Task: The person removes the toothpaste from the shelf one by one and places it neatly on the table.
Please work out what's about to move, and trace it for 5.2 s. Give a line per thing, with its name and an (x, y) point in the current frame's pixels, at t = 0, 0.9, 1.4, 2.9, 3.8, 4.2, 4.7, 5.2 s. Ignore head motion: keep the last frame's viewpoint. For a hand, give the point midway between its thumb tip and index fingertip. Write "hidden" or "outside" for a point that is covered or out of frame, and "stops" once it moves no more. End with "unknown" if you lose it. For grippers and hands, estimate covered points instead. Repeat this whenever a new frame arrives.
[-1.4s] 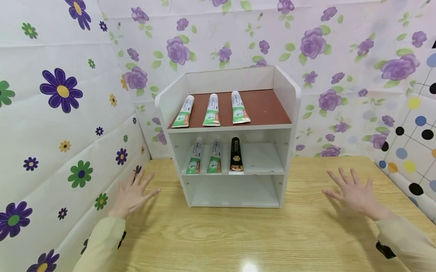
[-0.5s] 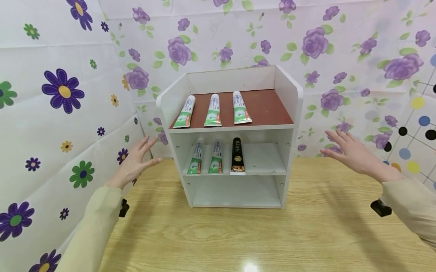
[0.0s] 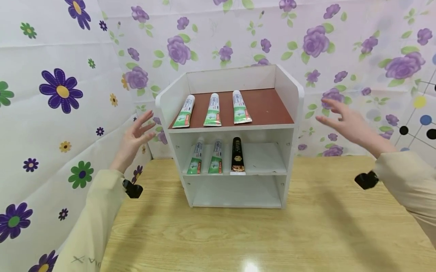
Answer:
white and green toothpaste tube: (240, 107) (240, 107) (240, 107) (238, 108) (237, 87) (252, 70) (282, 65) (309, 72)
left hand: (153, 122) (159, 101) (165, 103) stops
right hand: (315, 110) (286, 66) (249, 83) (231, 108) (234, 86) (248, 68) (279, 63) (307, 70)

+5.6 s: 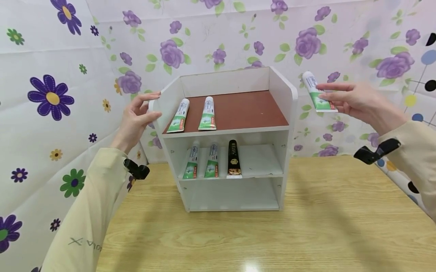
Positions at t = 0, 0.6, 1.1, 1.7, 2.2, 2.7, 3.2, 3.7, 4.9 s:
white and green toothpaste tube: (317, 94) (316, 136) (317, 159) (316, 179) (313, 187) (313, 188) (312, 187) (313, 188) (303, 190)
right hand: (315, 93) (313, 137) (312, 159) (311, 177) (309, 185) (306, 187) (305, 188) (308, 189) (303, 122)

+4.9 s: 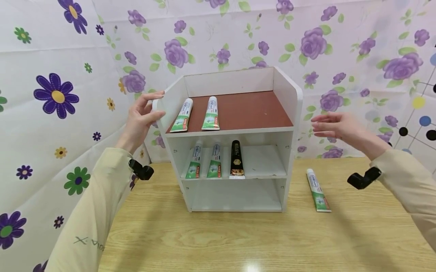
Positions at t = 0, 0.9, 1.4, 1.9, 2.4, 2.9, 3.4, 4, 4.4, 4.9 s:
white and green toothpaste tube: (211, 114) (211, 114) (211, 114) (211, 114) (211, 114) (210, 113) (210, 114) (214, 110) (224, 101) (242, 91)
right hand: (308, 123) (286, 67) (247, 79) (222, 100) (209, 112) (205, 114) (203, 115) (211, 108) (220, 101) (237, 91)

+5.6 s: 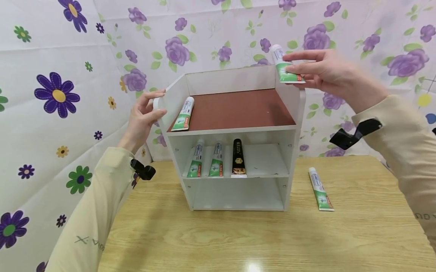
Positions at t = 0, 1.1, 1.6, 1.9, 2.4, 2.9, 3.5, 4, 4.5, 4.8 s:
white and green toothpaste tube: (285, 66) (322, 103) (329, 134) (331, 148) (333, 163) (334, 178) (334, 187) stops
right hand: (282, 68) (319, 105) (322, 134) (326, 149) (329, 164) (330, 178) (329, 187) (328, 190) stops

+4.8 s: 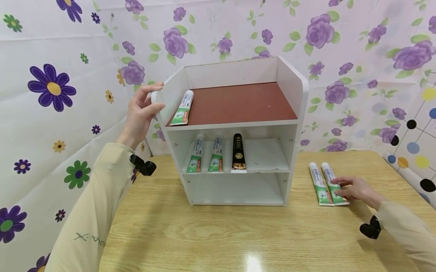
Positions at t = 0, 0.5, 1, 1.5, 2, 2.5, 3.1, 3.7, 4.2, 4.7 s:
right hand: (327, 185) (325, 185) (329, 173) (313, 135) (314, 97) (310, 66) (254, 70) (206, 96) (186, 106) (178, 112)

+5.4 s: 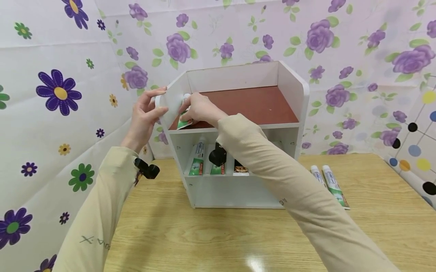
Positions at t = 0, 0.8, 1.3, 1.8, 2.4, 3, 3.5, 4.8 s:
white and green toothpaste tube: (185, 112) (199, 111) (212, 97) (232, 81) (269, 55) (311, 58) (330, 85) (344, 163)
right hand: (179, 118) (198, 113) (210, 101) (229, 83) (270, 57) (313, 64) (328, 91) (339, 167)

